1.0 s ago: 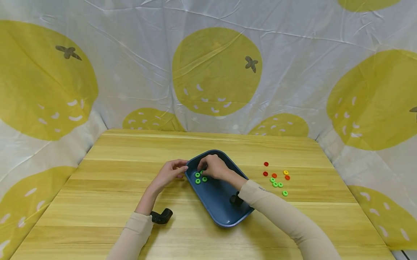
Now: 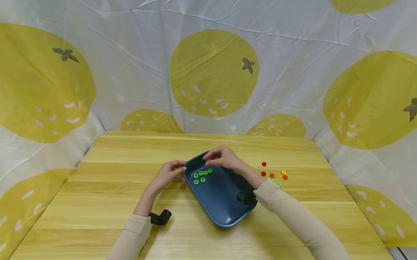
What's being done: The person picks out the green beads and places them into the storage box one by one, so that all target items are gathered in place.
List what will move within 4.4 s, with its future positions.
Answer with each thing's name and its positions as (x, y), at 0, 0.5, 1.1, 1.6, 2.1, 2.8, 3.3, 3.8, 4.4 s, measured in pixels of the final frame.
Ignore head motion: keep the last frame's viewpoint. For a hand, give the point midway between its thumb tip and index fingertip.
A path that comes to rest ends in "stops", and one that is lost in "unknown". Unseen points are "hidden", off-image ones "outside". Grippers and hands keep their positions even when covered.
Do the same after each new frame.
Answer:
green ring bead: (270, 180) (270, 180) (270, 180) (270, 180) (270, 180) (271, 179) (270, 178) (264, 172) (253, 165)
right hand: (201, 162) (221, 158) (247, 161) (262, 173) (268, 177) (265, 179) (265, 178) (259, 173) (248, 166)

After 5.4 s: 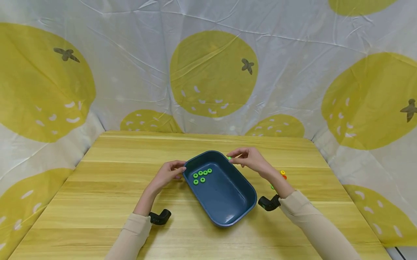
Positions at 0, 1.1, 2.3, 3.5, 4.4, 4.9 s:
green ring bead: (229, 158) (206, 168) (209, 177) stops
right hand: (225, 160) (200, 169) (202, 178) (202, 168) (222, 163) (234, 165)

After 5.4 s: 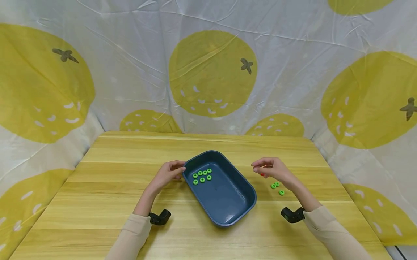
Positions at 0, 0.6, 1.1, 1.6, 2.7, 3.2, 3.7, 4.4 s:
green ring bead: (274, 186) (274, 186) (274, 186) (274, 186) (272, 179) (269, 175) (261, 169) (245, 162)
right hand: (250, 169) (262, 176) (268, 181) (268, 184) (267, 180) (264, 175) (256, 169) (240, 162)

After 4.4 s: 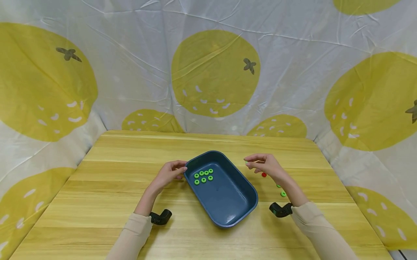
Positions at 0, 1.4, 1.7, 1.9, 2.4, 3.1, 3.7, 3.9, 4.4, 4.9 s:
green ring bead: (247, 163) (214, 165) (214, 171) (214, 172) (216, 174) stops
right hand: (242, 163) (208, 166) (207, 172) (207, 174) (209, 176) (208, 169) (216, 158) (220, 158) (238, 162) (254, 168)

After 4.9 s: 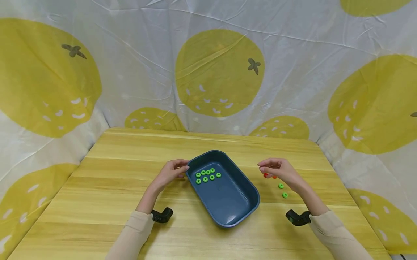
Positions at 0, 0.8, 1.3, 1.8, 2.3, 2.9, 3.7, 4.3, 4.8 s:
green ring bead: (281, 186) (281, 186) (281, 186) (281, 186) (281, 182) (263, 166) (233, 155) (212, 164) (204, 178)
right hand: (256, 169) (274, 183) (277, 188) (276, 188) (276, 184) (258, 168) (228, 156) (207, 166) (198, 179)

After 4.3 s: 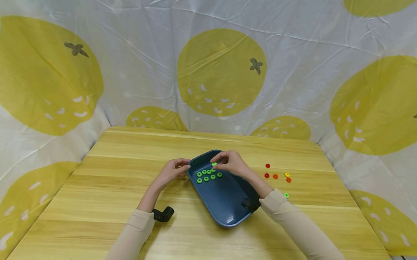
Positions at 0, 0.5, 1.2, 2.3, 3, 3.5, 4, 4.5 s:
green ring bead: (214, 164) (206, 177) (204, 184) stops
right hand: (208, 166) (199, 179) (197, 186) (198, 173) (208, 163) (228, 161) (247, 164) (264, 173)

